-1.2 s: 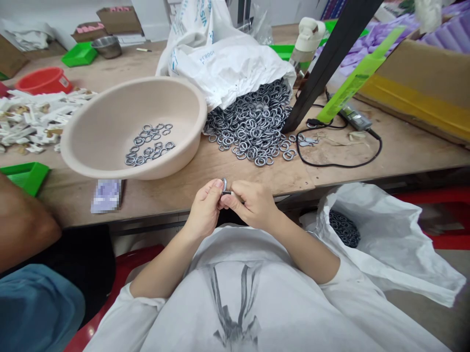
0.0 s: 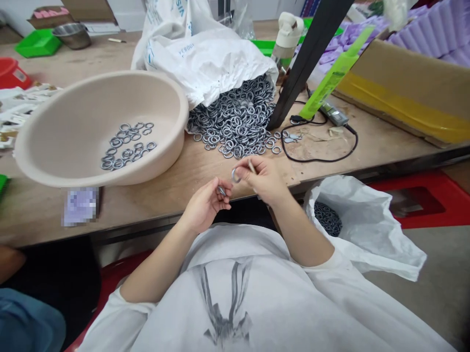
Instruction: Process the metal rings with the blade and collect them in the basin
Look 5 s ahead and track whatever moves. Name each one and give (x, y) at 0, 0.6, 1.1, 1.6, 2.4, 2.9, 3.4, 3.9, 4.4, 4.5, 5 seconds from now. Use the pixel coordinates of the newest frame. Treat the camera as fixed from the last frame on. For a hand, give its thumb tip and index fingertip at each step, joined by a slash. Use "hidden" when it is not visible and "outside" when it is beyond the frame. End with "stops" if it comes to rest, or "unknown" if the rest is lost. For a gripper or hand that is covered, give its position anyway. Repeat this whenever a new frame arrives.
small blade with white handle: (251, 166) (238, 169) (227, 191) (238, 186) (220, 195) (232, 177) (279, 147) (237, 188) (232, 192) (233, 190) (222, 194)
metal ring: (236, 175) (222, 190) (222, 198) (229, 204) (217, 189) (218, 193) (223, 197) (225, 199) (216, 207) stops
left hand: (222, 178)/(229, 188) (226, 189)/(220, 203) (227, 196)/(220, 212) (230, 198)/(222, 214) (220, 182)/(215, 197) (221, 187)/(217, 206) (227, 190)/(224, 205) (225, 177)/(229, 191) (223, 181)/(219, 195) (225, 182)/(221, 197) (222, 180)/(216, 196)
right hand: (234, 169)/(235, 170) (230, 176)/(230, 184) (225, 191)/(238, 202) (225, 200)/(226, 195) (218, 198)/(230, 204) (227, 181)/(230, 186) (269, 148)/(273, 146) (224, 187)/(223, 183) (214, 197)/(214, 180) (217, 191)/(216, 182) (216, 197)/(229, 204)

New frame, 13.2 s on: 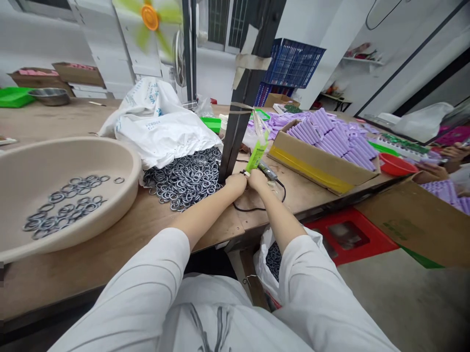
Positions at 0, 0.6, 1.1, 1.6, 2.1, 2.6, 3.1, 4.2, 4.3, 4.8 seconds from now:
small blade with white handle: (246, 175) (258, 182) (229, 189) (229, 186) (214, 195) (172, 241) (178, 247) (189, 234) (187, 234) (181, 238)
metal ring: hidden hidden (175, 227) (164, 231) (159, 230) (162, 247) (163, 248) (176, 241) (174, 241) (167, 243)
left hand: (246, 187)/(242, 182) (233, 184)/(237, 178) (177, 228)/(183, 221) (162, 232)/(170, 226) (155, 231)/(160, 225) (156, 240)/(170, 250) (163, 240)/(163, 258) (177, 234)/(181, 242) (174, 235)/(176, 247) (169, 236)/(169, 252)

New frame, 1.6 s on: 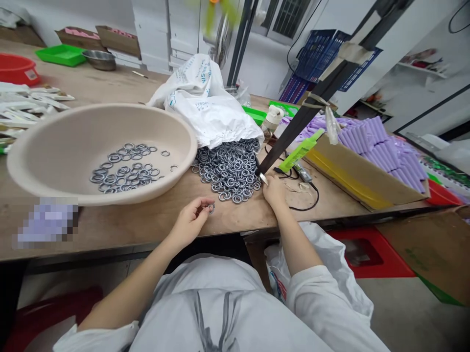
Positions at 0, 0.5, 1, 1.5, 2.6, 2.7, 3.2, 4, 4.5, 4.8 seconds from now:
small blade with white handle: (263, 178) (256, 184) (224, 217) (232, 223) (236, 214) (234, 214) (234, 216) (219, 201) (235, 208) (230, 215)
metal ring: (210, 207) (207, 205) (215, 220) (219, 221) (225, 218) (225, 217) (221, 218) (211, 220) (212, 232) (214, 235)
metal ring: hidden (245, 211) (245, 211) (245, 211) hidden hidden hidden hidden (222, 217) (219, 222)
left hand: (210, 207)/(214, 203) (205, 205)/(206, 200) (216, 213)/(218, 225) (223, 214)/(215, 230) (231, 212)/(226, 220) (230, 212)/(223, 223) (226, 212)/(219, 226) (214, 217)/(213, 223) (227, 215)/(221, 228) (228, 220)/(220, 231)
right hand: (267, 182)/(263, 179) (247, 186)/(245, 188) (214, 215)/(214, 219) (224, 224)/(226, 228) (227, 213)/(229, 216) (224, 214)/(228, 214) (230, 220)/(225, 222) (220, 203)/(221, 201) (227, 210)/(222, 216) (222, 217)/(220, 219)

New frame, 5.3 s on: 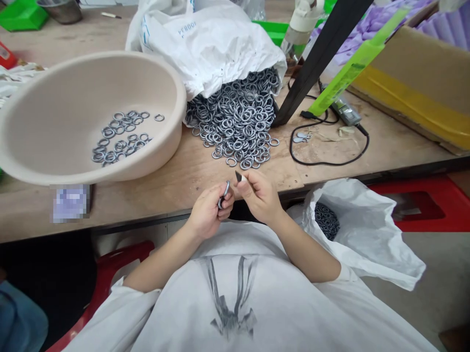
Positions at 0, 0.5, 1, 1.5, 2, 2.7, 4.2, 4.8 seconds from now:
small blade with white handle: (240, 178) (231, 196) (246, 164) (234, 171) (247, 175) (233, 191) (238, 194) (230, 198)
metal ring: (226, 188) (226, 188) (223, 202) (205, 186) hidden hidden hidden hidden
metal ring: (245, 164) (245, 164) (236, 175) (227, 185) (228, 188) (230, 183) hidden hidden
metal ring: hidden hidden hidden hidden hidden (246, 163) (229, 189) (227, 188)
left hand: (233, 185)/(226, 199) (231, 188)/(221, 200) (229, 192)/(222, 209) (220, 179)/(220, 184) (235, 186)/(227, 200) (233, 186)/(223, 198) (235, 182)/(227, 200) (232, 179)/(224, 194)
right hand: (234, 183)/(233, 192) (224, 198)/(240, 207) (235, 167)/(239, 174) (226, 173)/(231, 181) (238, 180)/(239, 187) (224, 196)/(239, 205) (232, 191)/(248, 203) (223, 200)/(238, 209)

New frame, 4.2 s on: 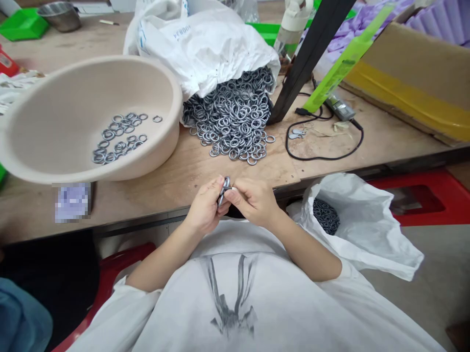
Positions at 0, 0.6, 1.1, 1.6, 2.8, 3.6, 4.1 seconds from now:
small blade with white handle: (234, 189) (227, 193) (238, 183) (258, 157) (320, 115) (272, 152) (249, 172)
metal ring: hidden hidden hidden hidden (266, 156) (264, 156) (227, 182)
right hand: (228, 186)/(245, 197) (220, 195)/(235, 204) (225, 183)/(230, 180) (248, 160)/(250, 162) (301, 114)/(305, 124) (264, 155)/(265, 152) (230, 181)/(233, 178)

